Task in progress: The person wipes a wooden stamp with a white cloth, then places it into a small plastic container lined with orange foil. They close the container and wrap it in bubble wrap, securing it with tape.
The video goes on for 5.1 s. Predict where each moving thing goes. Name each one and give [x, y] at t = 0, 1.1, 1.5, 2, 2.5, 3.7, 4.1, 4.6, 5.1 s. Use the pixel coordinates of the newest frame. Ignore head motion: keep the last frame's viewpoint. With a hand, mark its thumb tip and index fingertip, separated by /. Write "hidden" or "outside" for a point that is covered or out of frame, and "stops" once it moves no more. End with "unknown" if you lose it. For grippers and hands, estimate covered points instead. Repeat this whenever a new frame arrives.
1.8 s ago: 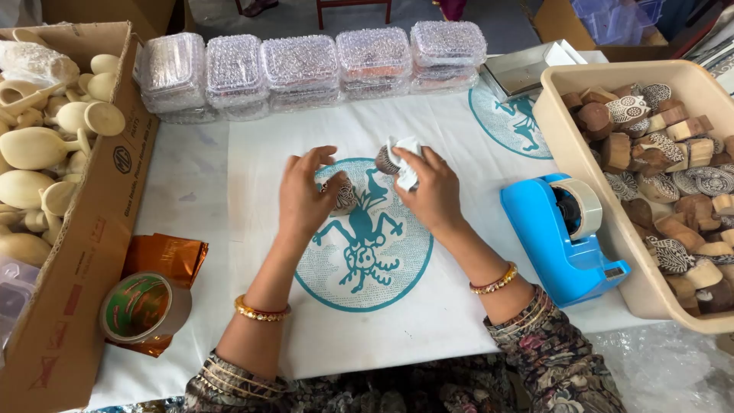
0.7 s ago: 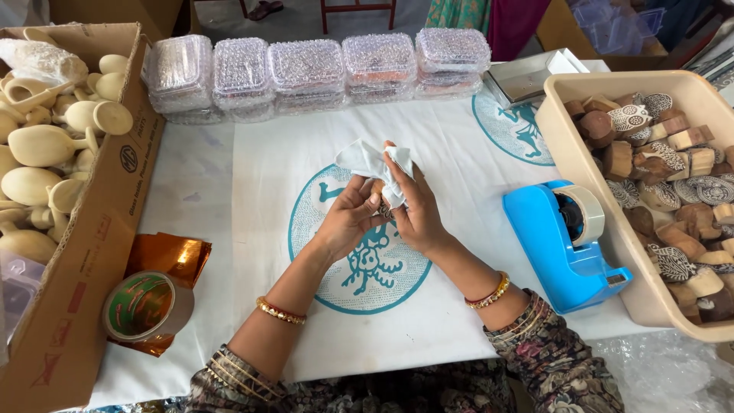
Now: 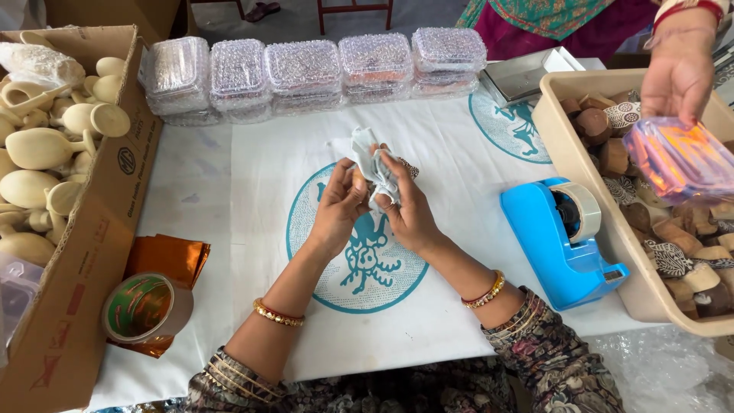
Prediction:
white cloth: [374, 164] [355, 207] [353, 202] [362, 208] [363, 210] [370, 209] [364, 192] [368, 177] [378, 183]
carved wooden stamp: [360, 184] hidden hidden hidden hidden hidden [343, 186] [351, 172] [368, 176]
bundle of orange foil sheets in plastic: hidden [510, 141] [510, 141] [497, 134] [495, 147] [525, 145] stops
left hand: [360, 178]/[364, 162] [336, 171]/[334, 161] [340, 174]/[354, 171] [340, 170]/[347, 166] [344, 171]/[351, 169] [348, 172]/[355, 170] [326, 162]/[354, 166] [350, 168]/[344, 138] [377, 183]/[371, 161]
right hand: [375, 195]/[382, 154] [427, 162]/[437, 128] [354, 236]/[335, 193] [493, 128]/[507, 91] [479, 158]/[499, 127] [430, 109]/[445, 64] [353, 202]/[338, 168] [370, 178]/[359, 155] [385, 170]/[372, 147]

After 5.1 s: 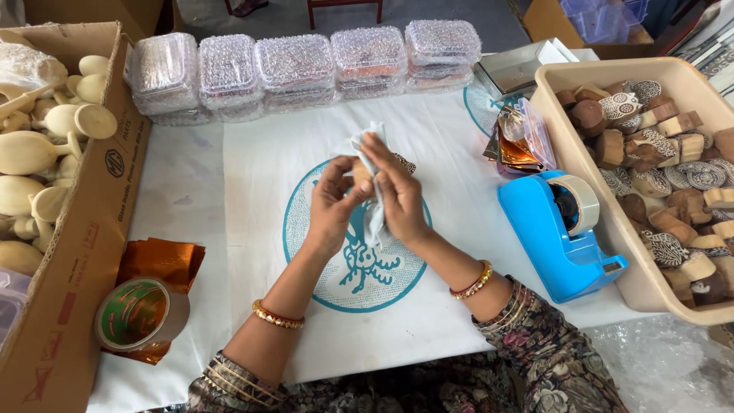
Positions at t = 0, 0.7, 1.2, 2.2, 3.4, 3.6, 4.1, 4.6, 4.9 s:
white cloth: [372, 184] [366, 175] [389, 182] [358, 198] [374, 203] [379, 200] [366, 195] [373, 205] [365, 200]
carved wooden stamp: [361, 176] [360, 167] [374, 185] [350, 199] [363, 191] [367, 187] [353, 181] [358, 182] [352, 181]
left hand: [370, 184]/[364, 160] [355, 177]/[353, 147] [372, 188]/[372, 164] [354, 191]/[339, 147] [379, 196]/[368, 168] [378, 199]/[376, 180] [362, 185]/[352, 158] [367, 187]/[347, 150] [362, 177]/[359, 174]
right hand: [379, 169]/[364, 147] [376, 172]/[373, 143] [405, 153]/[380, 154] [368, 175]/[349, 168] [383, 172]/[369, 167] [395, 166]/[382, 160] [368, 179]/[363, 158] [376, 172]/[360, 167] [375, 172]/[365, 165]

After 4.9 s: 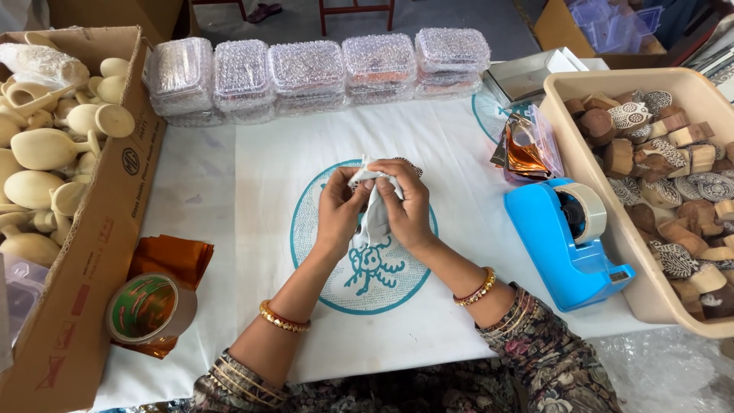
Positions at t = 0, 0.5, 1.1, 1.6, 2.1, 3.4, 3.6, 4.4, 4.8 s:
white cloth: [373, 202] [369, 181] [381, 174] [362, 175] [367, 179] [369, 171] [381, 157] [369, 169] [394, 158]
carved wooden stamp: [361, 183] [352, 181] [365, 184] hidden hidden [357, 185] [375, 192] [354, 173] [381, 185]
left hand: [370, 180]/[367, 177] [367, 178]/[354, 171] [377, 193]/[367, 180] [375, 204]/[371, 183] [378, 203]/[372, 184] [356, 179]/[364, 159] [378, 191]/[376, 162] [372, 192]/[353, 153] [392, 205]/[378, 161]
right hand: [383, 175]/[373, 168] [370, 187]/[367, 161] [401, 170]/[397, 150] [365, 206]/[353, 189] [377, 187]/[366, 173] [370, 189]/[364, 158] [394, 169]/[392, 140] [378, 189]/[377, 155] [402, 166]/[389, 158]

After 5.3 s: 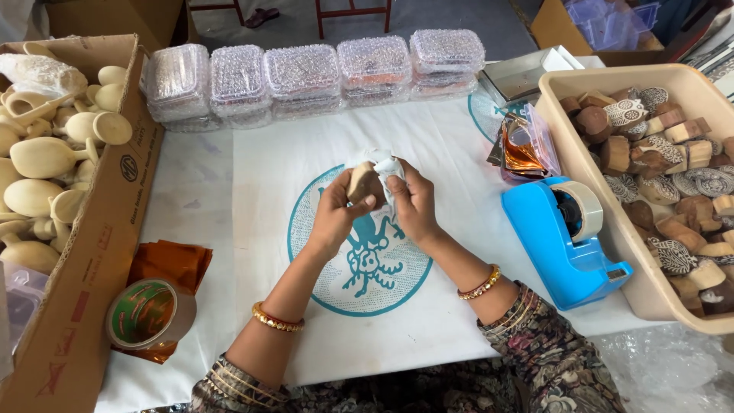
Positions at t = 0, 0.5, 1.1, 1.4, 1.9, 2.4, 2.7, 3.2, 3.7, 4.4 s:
white cloth: [384, 171] [379, 175] [376, 171] [373, 170] [372, 171] [365, 175] [369, 176] stops
carved wooden stamp: [365, 186] [349, 177] [353, 180] [367, 198] [357, 189] [341, 183] [354, 194] [347, 182] stops
left hand: [376, 196]/[374, 173] [353, 178]/[349, 163] [362, 185]/[352, 171] [384, 208]/[373, 187] [376, 196]/[366, 171] [350, 178]/[342, 168] [359, 185]/[352, 181] [351, 179]/[342, 169] [370, 193]/[357, 176] [352, 179]/[347, 168]
right hand: [391, 176]/[385, 157] [381, 180]/[374, 163] [381, 179]/[373, 156] [382, 181]/[373, 160] [377, 186]/[372, 161] [370, 189]/[363, 163] [377, 187]/[369, 169] [382, 181]/[373, 177] [378, 184]/[371, 164] [377, 181]/[370, 177]

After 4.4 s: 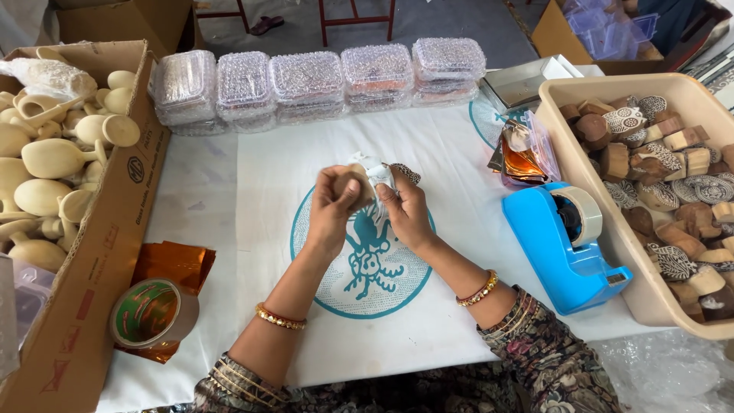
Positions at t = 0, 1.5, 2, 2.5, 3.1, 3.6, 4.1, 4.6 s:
left hand: [355, 181]/[350, 170] [368, 194]/[363, 177] [350, 180]/[340, 159] [367, 190]/[361, 170] [364, 189]/[343, 176] [363, 186]/[350, 166] [378, 199]/[366, 184] [377, 200]/[365, 184]
right hand: [379, 183]/[373, 179] [377, 187]/[370, 164] [367, 195]/[363, 169] [388, 180]/[382, 162] [379, 185]/[374, 174] stops

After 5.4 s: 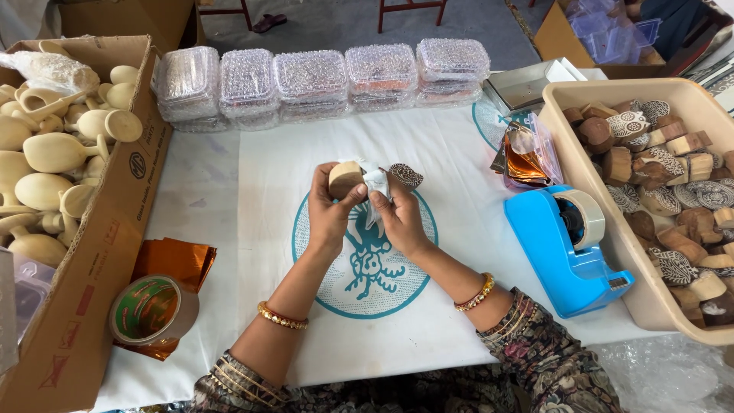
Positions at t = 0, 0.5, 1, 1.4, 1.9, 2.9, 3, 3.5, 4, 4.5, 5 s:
white cloth: [375, 187] [376, 181] [370, 182] [365, 181] [371, 177] [375, 179] [375, 180] [378, 176] [377, 190] [380, 172] [351, 186]
carved wooden stamp: [346, 181] [353, 185] [347, 181] [343, 181] [353, 187] [354, 184] [355, 185] [353, 184] [347, 176] [355, 186] [333, 175]
left hand: [365, 185]/[348, 170] [368, 188]/[356, 167] [360, 185]/[348, 165] [357, 181]/[344, 165] [369, 189]/[356, 170] [370, 189]/[358, 169] [369, 187]/[361, 166] [365, 184]/[353, 169] [360, 179]/[342, 164] [368, 187]/[356, 162] [316, 168]/[332, 156]
right hand: [374, 192]/[369, 178] [375, 189]/[371, 174] [368, 193]/[364, 169] [364, 196]/[357, 175] [373, 190]/[371, 171] [375, 190]/[370, 168] [375, 190]/[371, 167] [378, 187]/[376, 163] [372, 194]/[368, 167] [383, 186]/[377, 164] [358, 206]/[354, 177]

